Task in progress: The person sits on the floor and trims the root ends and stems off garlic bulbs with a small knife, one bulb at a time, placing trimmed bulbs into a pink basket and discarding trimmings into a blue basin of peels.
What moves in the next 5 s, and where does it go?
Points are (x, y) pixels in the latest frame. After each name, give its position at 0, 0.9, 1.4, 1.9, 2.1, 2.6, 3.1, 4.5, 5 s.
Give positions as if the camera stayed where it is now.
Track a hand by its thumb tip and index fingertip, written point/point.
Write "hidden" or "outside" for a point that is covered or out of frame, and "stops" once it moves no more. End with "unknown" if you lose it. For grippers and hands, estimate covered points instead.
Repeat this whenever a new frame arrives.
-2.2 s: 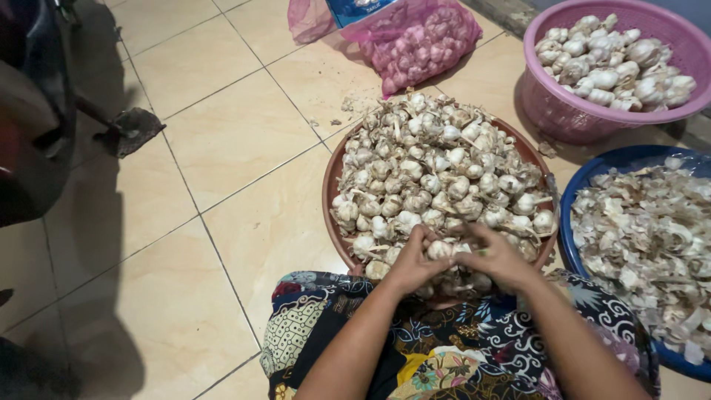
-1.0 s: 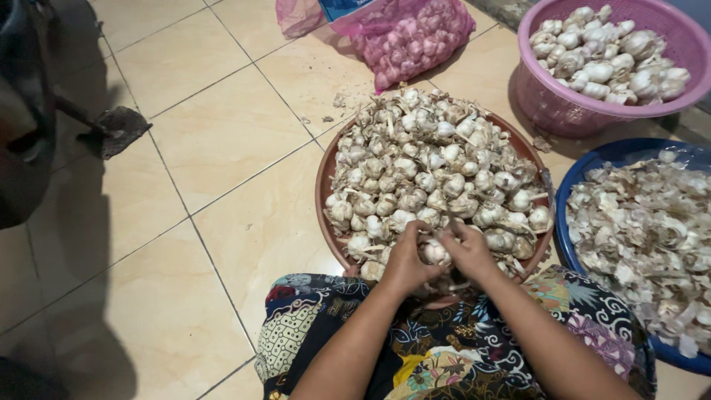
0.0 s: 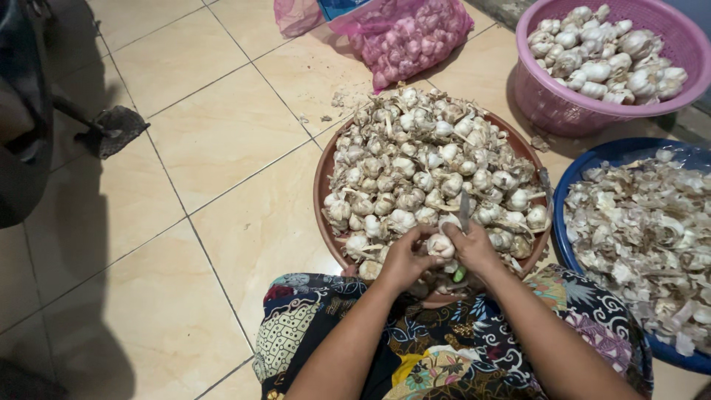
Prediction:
small knife with green handle: (463, 231) (447, 251) hidden hidden hidden (466, 226) (462, 230) hidden hidden
garlic bulb with pinkish cloves: (440, 246) (425, 238) (426, 235) (440, 247) (440, 240) (436, 235) (435, 239) (412, 226) (415, 228)
left hand: (442, 261)/(434, 230) (435, 248)/(419, 225) (435, 243)/(419, 225) (449, 266)/(432, 225) (450, 257)/(433, 216) (440, 251)/(431, 218) (443, 253)/(436, 225) (403, 216)/(418, 213) (401, 214)/(421, 215)
right hand: (444, 220)/(441, 222) (444, 240)/(434, 222) (455, 238)/(445, 222) (444, 234)/(448, 234) (454, 218)/(454, 219) (451, 215)/(448, 214) (443, 227)/(445, 228) (447, 224)/(446, 208) (442, 234)/(439, 211)

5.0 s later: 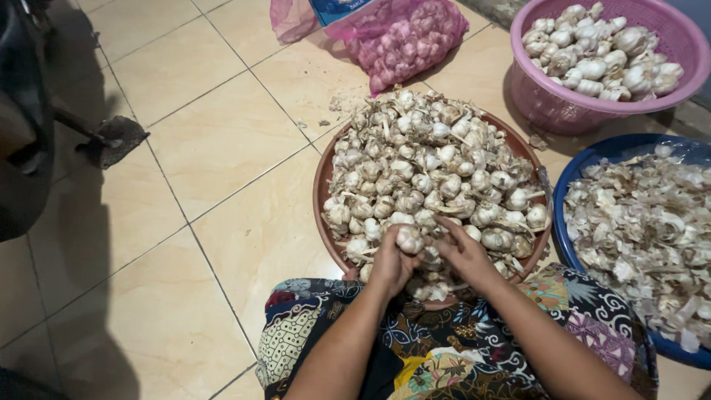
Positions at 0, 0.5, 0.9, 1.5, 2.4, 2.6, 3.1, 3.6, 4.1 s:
small knife with green handle: hidden hidden (472, 222) (461, 229) (446, 238) (431, 234) (424, 243) (409, 241) hidden
garlic bulb with pinkish cloves: (409, 239) (404, 243) (448, 225) hidden hidden hidden hidden hidden hidden
left hand: (395, 225)/(414, 226) (391, 224)/(411, 239) (408, 223)/(426, 241) (375, 207)/(386, 216) (387, 245)/(383, 240) (395, 245)/(391, 240) (405, 241)/(404, 228) (403, 245)/(397, 229) (402, 239)/(395, 235)
right hand: (435, 244)/(432, 221) (417, 248)/(421, 218) (454, 225)/(452, 223) (457, 198)/(461, 188) (429, 244)/(436, 221) (424, 246)/(425, 219) (404, 230)/(401, 235) (408, 244)/(400, 222) (408, 242)/(406, 228)

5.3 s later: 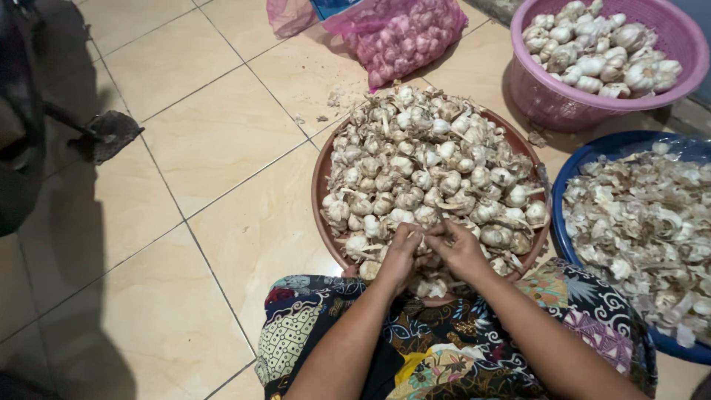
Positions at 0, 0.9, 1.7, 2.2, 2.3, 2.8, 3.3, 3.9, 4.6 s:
small knife with green handle: (443, 231) (450, 233) (453, 233) (455, 245) (455, 242) (452, 236) (453, 226) (444, 229) (439, 241)
small white garlic bulb: (419, 240) (423, 244) (428, 248) (436, 246) (435, 245) (435, 239) (420, 234) (412, 234) (412, 247)
left hand: (420, 232)/(423, 231) (426, 235)/(420, 233) (441, 261)/(427, 239) (422, 238)/(423, 237) (420, 237)/(419, 234) (426, 241)/(425, 228) (415, 234)/(420, 225) (408, 235)/(416, 226) (410, 240)/(413, 234)
right hand: (423, 236)/(423, 231) (430, 233)/(431, 220) (428, 234)/(430, 227) (438, 238)/(428, 242) (439, 234)/(438, 243) (434, 240)/(429, 223) (451, 229)/(436, 225) (452, 232)/(437, 222) (421, 259)/(421, 237)

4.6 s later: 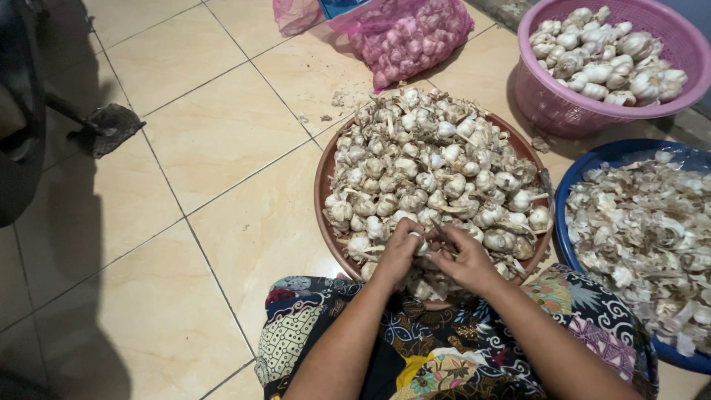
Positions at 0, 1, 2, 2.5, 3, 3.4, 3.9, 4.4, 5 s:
small knife with green handle: (448, 239) (585, 142) (495, 209) (457, 237) (457, 241) (456, 244) (456, 248) (441, 244) (460, 232)
small white garlic bulb: (420, 244) (576, 80) hidden hidden hidden hidden hidden hidden hidden
white garlic bulb: hidden hidden (424, 243) (418, 245) (409, 240) (417, 247) (429, 241) (409, 245) (434, 254)
left hand: (418, 238)/(421, 232) (412, 220)/(418, 221) (430, 250)/(425, 227) (428, 251)/(422, 237) (410, 233)/(409, 223) (416, 242)/(411, 236) (429, 255)/(427, 233) (408, 231)/(411, 234) (440, 267)/(431, 240)
right hand: (429, 256)/(429, 235) (565, 120)/(564, 111) (429, 266)/(434, 229) (436, 250)/(436, 234) (459, 225)/(452, 208) (431, 247)/(426, 230) (450, 213)/(444, 215) (415, 257)/(419, 241) (438, 232)/(442, 231)

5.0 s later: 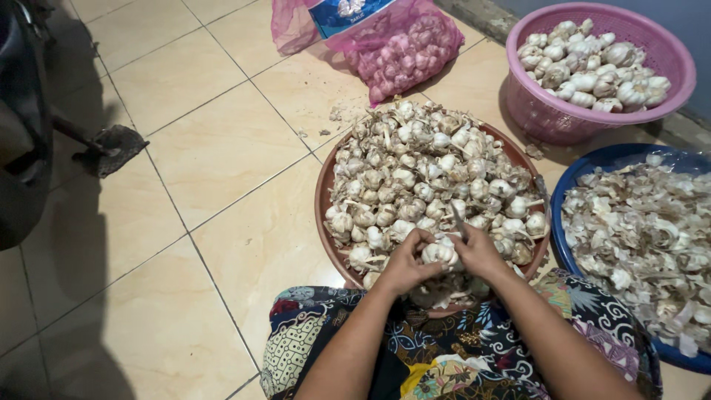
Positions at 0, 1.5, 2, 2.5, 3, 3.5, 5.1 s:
small knife with green handle: (462, 231) (454, 245) (459, 243) (472, 239) (466, 242) hidden (552, 175)
white garlic bulb: (438, 253) (423, 254) (438, 258) (441, 252) (434, 250) (428, 242) (537, 132)
left hand: (444, 266)/(434, 240) (417, 234)/(418, 239) (450, 273)/(434, 245) (450, 266)/(439, 235) (446, 261)/(434, 230) (439, 251)/(415, 222) (417, 223)/(428, 228)
right hand: (441, 232)/(445, 231) (428, 246)/(430, 239) (433, 240)/(433, 235) (446, 229)/(445, 230) (443, 237)/(445, 242) (448, 248)/(438, 233) (539, 151)/(534, 152)

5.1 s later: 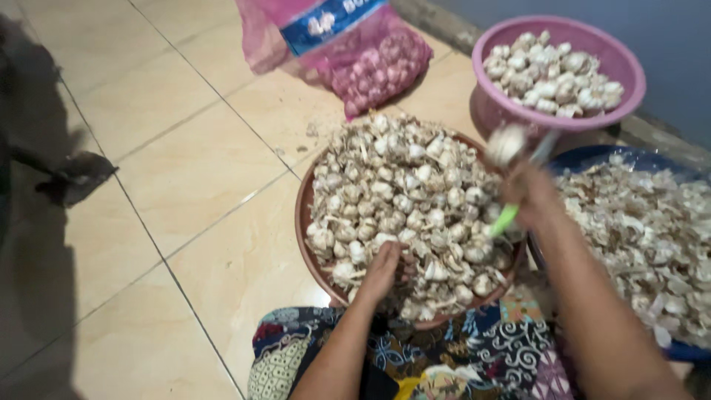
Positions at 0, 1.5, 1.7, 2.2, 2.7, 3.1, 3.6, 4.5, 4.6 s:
small knife with green handle: (524, 186) hidden (495, 366) hidden hidden hidden hidden (469, 303) (472, 304)
large garlic bulb: hidden (432, 347) (444, 371) (438, 352) (426, 341) (421, 337) (412, 325) (416, 311) (412, 298)
left hand: (397, 241)/(409, 245) (409, 332)/(414, 324) (434, 372)/(430, 340) (447, 361)/(429, 326) (418, 328)/(413, 311) (419, 328)/(407, 308) (419, 325)/(400, 304) (423, 329)/(409, 289) (408, 311)/(398, 279)
right hand: (510, 163)/(506, 164) (451, 371)/(451, 314) (471, 385)/(464, 351) (464, 333)/(460, 310) (460, 354)/(447, 310) (452, 354)/(439, 314) (441, 331)/(433, 308) (449, 266)/(448, 246) (456, 273)/(446, 248)

